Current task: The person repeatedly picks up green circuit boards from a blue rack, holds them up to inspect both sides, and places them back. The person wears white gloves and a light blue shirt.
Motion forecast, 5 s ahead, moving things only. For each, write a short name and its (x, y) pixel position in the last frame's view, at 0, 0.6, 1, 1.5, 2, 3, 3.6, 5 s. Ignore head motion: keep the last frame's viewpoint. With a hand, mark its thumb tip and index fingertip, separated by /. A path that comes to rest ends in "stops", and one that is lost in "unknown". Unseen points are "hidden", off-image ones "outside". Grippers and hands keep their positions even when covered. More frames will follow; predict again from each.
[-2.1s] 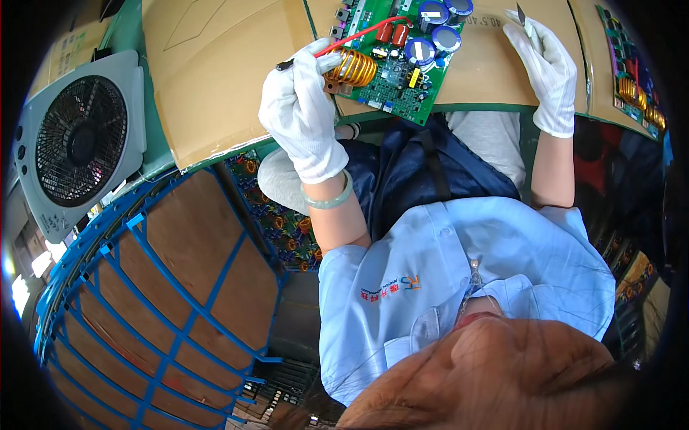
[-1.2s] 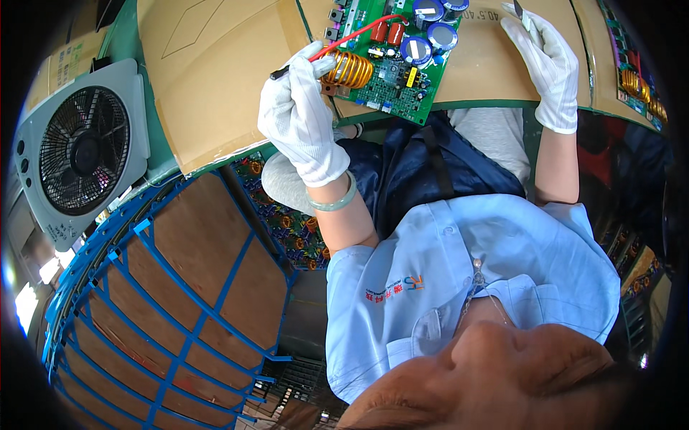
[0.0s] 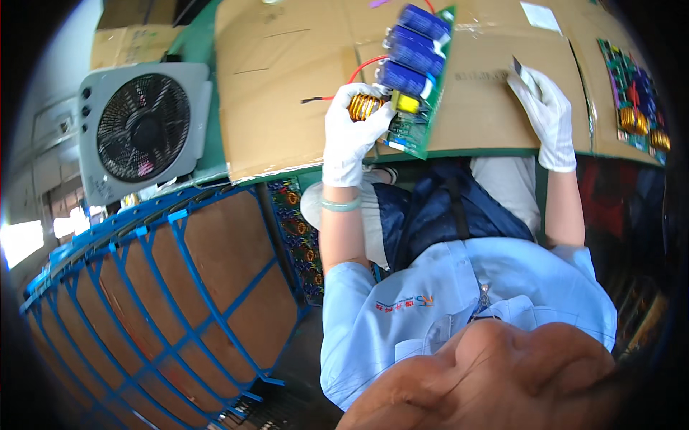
green circuit board with coil and capacitors: (415, 81) (367, 84) (366, 88) (370, 86) (372, 88) (379, 94) (377, 93) (252, 235)
left hand: (389, 103)/(378, 91) (329, 112)/(350, 81) (331, 110)/(351, 81) (329, 119)/(346, 93) (334, 123)/(350, 98) (344, 114)/(356, 92) (347, 106)/(356, 84) (278, 228)/(262, 229)
right hand: (514, 84)/(525, 70) (522, 82)/(529, 71) (522, 84)/(531, 72) (518, 84)/(528, 72) (518, 89)/(525, 74) (519, 84)/(527, 71) (518, 80)/(525, 68) (538, 63)/(541, 54)

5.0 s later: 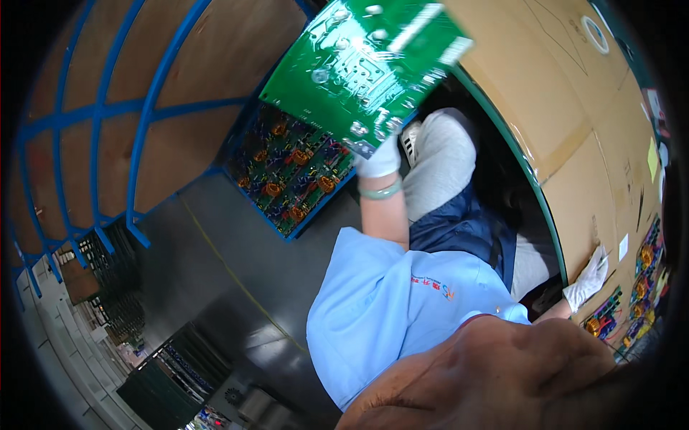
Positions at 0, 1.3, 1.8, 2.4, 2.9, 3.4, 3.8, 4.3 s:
green circuit board with coil and capacitors: (361, 67) (355, 90) (357, 89) (361, 86) stops
green circuit board with coil and capacitors: (601, 318) (601, 318) (601, 318) (601, 318) (601, 318) (605, 312) (609, 312) (602, 215)
left hand: (392, 98)/(370, 75) (388, 87)/(368, 84) (389, 87)/(372, 79) (400, 108)/(386, 98) (358, 105)/(361, 95) (465, 70)/(465, 50) (526, 136)/(529, 126) (559, 235)/(579, 223)
right hand: (600, 250)/(602, 248) (609, 289)/(617, 284) (610, 301)/(617, 295) (605, 268)/(613, 268) (592, 331)/(596, 334) (585, 323)/(600, 313) (586, 322)/(604, 312) (579, 244)/(591, 224)

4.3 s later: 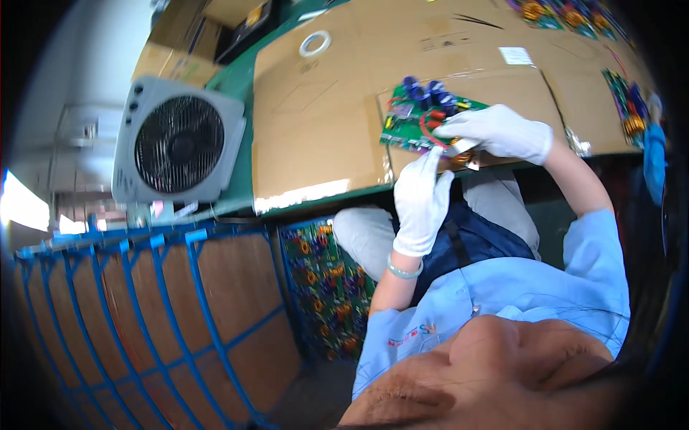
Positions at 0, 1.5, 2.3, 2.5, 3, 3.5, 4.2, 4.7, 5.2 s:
green circuit board with coil and capacitors: (431, 121) (357, 235) (365, 235) (364, 234) (354, 236) stops
blue-framed hinged shelf with green top: (245, 317) (245, 317) (245, 317) (245, 317) (245, 317) (251, 332) (258, 331) (263, 323) (275, 317)
left hand: (450, 176)/(438, 152) (366, 219)/(351, 225) (360, 215)/(360, 217) (373, 210)/(371, 215) (221, 336)/(210, 339) (229, 335)/(216, 339) (249, 333)/(238, 339) (261, 334)/(252, 330) (306, 332)/(293, 317)
right hand: (475, 146)/(447, 132) (542, 107)/(541, 98) (556, 91)/(558, 80) (554, 95)/(556, 83) (558, 83)/(561, 73) (543, 88)/(548, 78) (535, 97)/(540, 87) (549, 90)/(553, 80) (552, 90)/(556, 81)

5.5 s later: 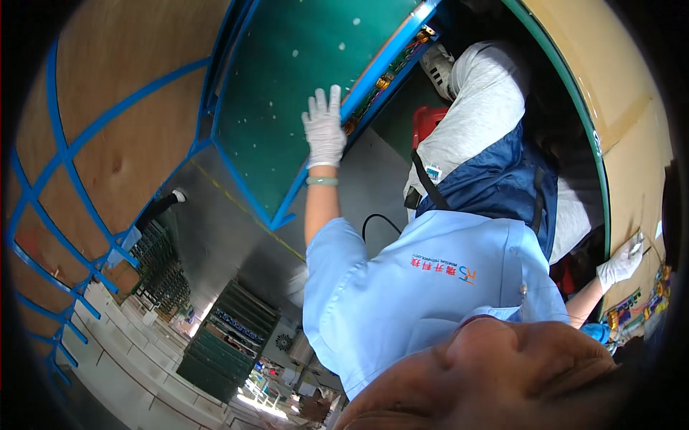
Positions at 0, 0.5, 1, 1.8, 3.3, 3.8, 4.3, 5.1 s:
green circuit board with coil and capacitors: (621, 312) (621, 312) (621, 312) (628, 305) (589, 145) (310, 32) (319, 3) outside
blue-framed hinged shelf with green top: (296, 86) (315, 89) (307, 76) stops
left hand: (334, 125)/(333, 88) (375, 109)/(367, 82) (387, 63)/(379, 51) (569, 52)/(574, 33) (571, 97)/(571, 28) (330, 29)/(318, 21) (344, 25)/(329, 12) (315, 1)/outside
right hand: (635, 235)/(640, 237) (641, 235)/(645, 240) (632, 252)/(643, 251) (618, 303)/(622, 311) (642, 183)/(646, 175) (640, 201)/(645, 199) (637, 232)/(644, 228) (638, 224)/(644, 218)

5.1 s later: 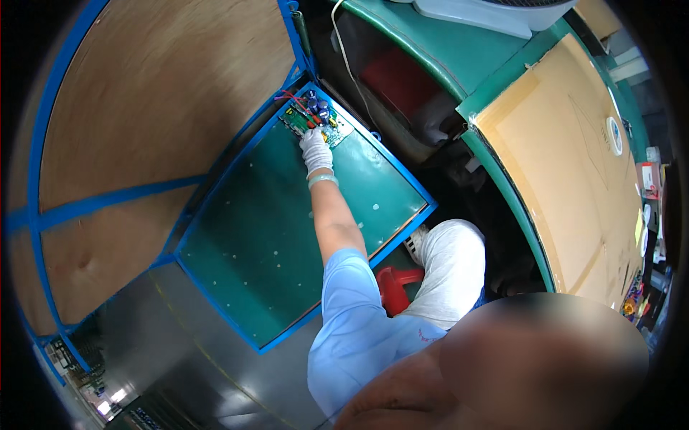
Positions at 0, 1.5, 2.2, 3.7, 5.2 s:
green circuit board with coil and capacitors: (315, 120) (379, 151) stops
green circuit board with coil and capacitors: hidden hidden (627, 296) (598, 326) (598, 323)
small metal blade: hidden hidden hidden (601, 311) (619, 312)
left hand: (325, 146)/(321, 128) (637, 256)/(646, 231) (584, 252)/(590, 238) (605, 300)/(618, 278) (578, 303)/(602, 277)
right hand: (586, 331)/(592, 324) (624, 309)/(625, 304) (623, 291)/(627, 292) (595, 315)/(590, 310) (611, 311)/(607, 299)

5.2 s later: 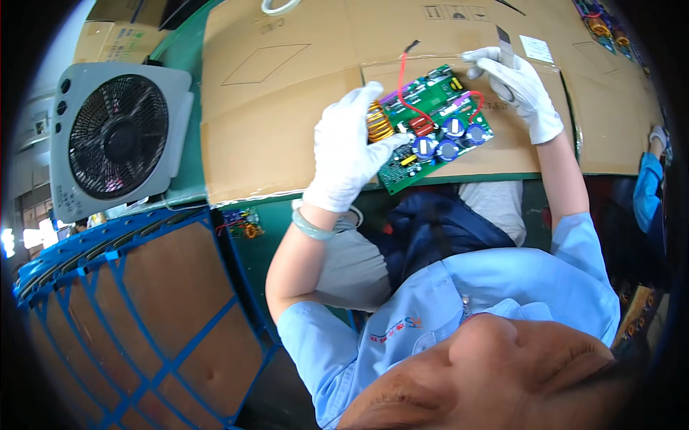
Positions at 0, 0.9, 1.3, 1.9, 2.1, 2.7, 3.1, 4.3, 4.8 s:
green circuit board with coil and capacitors: (428, 129) (443, 171) (444, 173) (440, 170) (441, 170) (439, 168) (435, 170) (431, 165) (426, 163)
small metal blade: (505, 43) (400, 114) (390, 106) (422, 97) (436, 104) (454, 92) (433, 85) (451, 66) (444, 100)
left hand: (402, 139)/(379, 93) (416, 155)/(394, 121) (415, 157)/(385, 121) (413, 156)/(383, 120) (412, 155)/(384, 119) (408, 155)/(383, 121) (400, 158)/(379, 122) (387, 157)/(367, 118) (380, 151)/(364, 116)
right hand: (484, 62)/(469, 60) (418, 126)/(414, 109) (409, 120)/(406, 109) (426, 114)/(430, 105) (441, 115)/(448, 105) (454, 104)/(469, 94) (444, 102)/(460, 92) (465, 88)/(476, 82) (468, 129)/(478, 111)

